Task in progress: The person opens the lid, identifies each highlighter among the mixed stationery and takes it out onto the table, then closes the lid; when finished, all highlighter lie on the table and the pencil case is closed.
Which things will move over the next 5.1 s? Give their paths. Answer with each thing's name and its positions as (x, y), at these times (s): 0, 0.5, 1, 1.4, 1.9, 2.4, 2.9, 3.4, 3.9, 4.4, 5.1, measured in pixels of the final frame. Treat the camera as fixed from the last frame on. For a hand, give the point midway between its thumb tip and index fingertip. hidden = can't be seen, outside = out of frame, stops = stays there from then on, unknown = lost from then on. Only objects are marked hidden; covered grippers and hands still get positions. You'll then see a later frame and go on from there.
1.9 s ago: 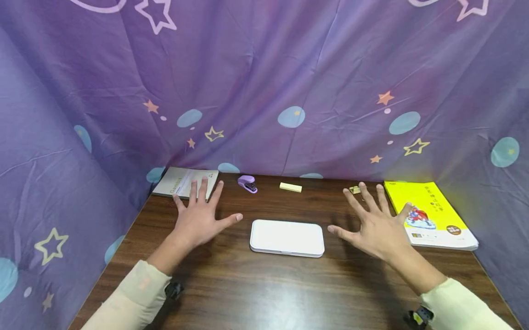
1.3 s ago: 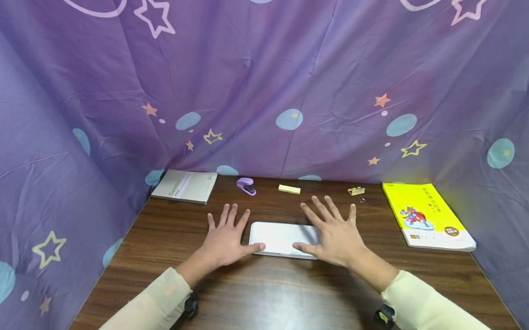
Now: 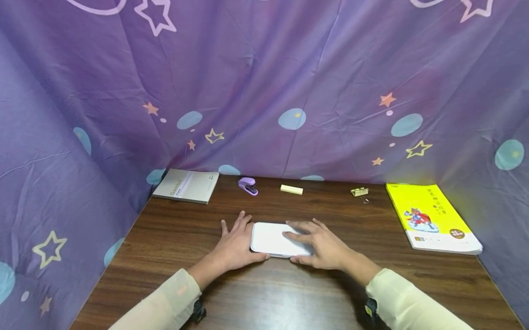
white plastic pencil case: (285, 240) (284, 240) (285, 240) (285, 239) (287, 241) (287, 236) (286, 228) stops
right hand: (294, 244) (294, 244) (294, 242) (295, 239) (297, 229) (302, 213) (298, 221) (297, 231) unknown

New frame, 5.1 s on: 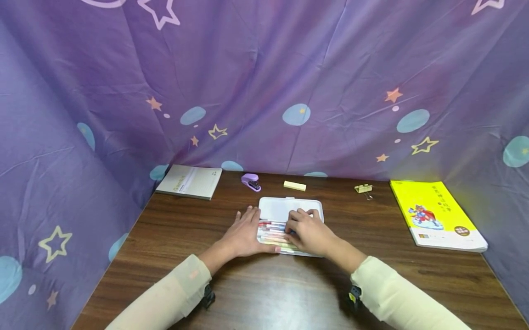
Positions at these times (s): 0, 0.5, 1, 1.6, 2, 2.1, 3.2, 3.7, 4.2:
peach highlighter: hidden hidden (323, 221) (355, 221) stops
right hand: (293, 234) (302, 227) (331, 219) (361, 220) (362, 221) (362, 221) (299, 224) (293, 228) (293, 228)

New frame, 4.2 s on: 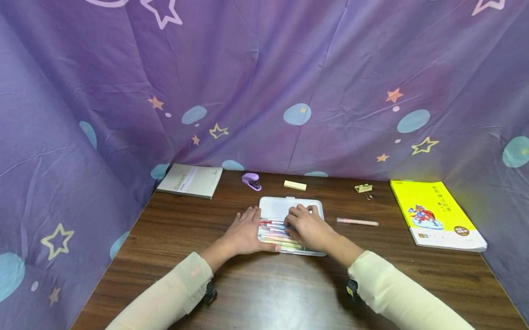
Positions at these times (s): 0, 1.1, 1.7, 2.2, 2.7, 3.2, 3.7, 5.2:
light blue highlighter: hidden (319, 221) (349, 222) (354, 226) stops
right hand: (293, 227) (329, 218) (358, 221) (361, 224) (361, 223) (334, 220) (296, 223) (321, 218)

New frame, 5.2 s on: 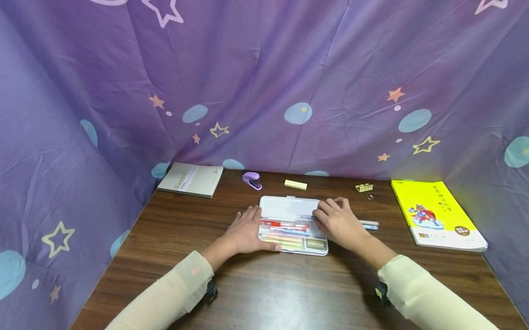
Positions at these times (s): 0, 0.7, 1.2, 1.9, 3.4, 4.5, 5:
light blue highlighter: (312, 217) (348, 225) (351, 228) stops
light blue highlighter: hidden hidden hidden hidden hidden (303, 224) (329, 223)
right hand: (321, 217) (355, 224) (358, 227) (357, 226) (297, 229) (313, 223) (339, 222)

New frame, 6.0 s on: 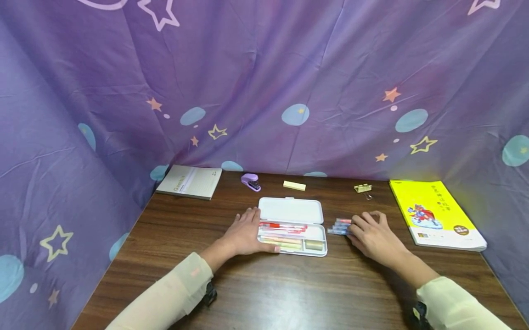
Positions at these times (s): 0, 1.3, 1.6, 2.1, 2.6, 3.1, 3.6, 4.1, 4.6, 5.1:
peach highlighter: hidden hidden hidden hidden hidden (276, 237) (281, 233) (302, 231) (333, 232) (343, 236)
right hand: (356, 232) (328, 227) (302, 232) (289, 238) (289, 238) (289, 237) (293, 233) (314, 229) (344, 231) (354, 235)

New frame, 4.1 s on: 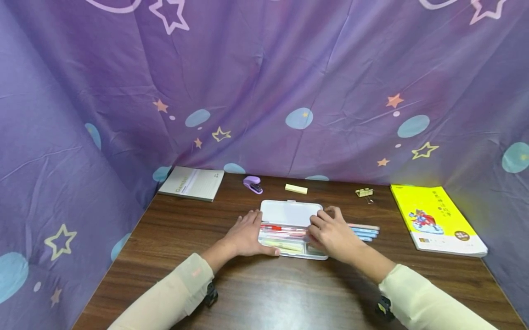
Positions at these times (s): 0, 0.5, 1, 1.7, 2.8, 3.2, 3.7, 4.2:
peach highlighter: (304, 234) (335, 235) (345, 239) (345, 240) (350, 241) stops
pale yellow highlighter: (283, 245) (283, 245) (283, 245) (283, 245) (283, 245) (281, 244) (288, 239) (328, 236)
right hand: (316, 232) (346, 234) (355, 238) (354, 238) (294, 243) (294, 244) (297, 238) (337, 237)

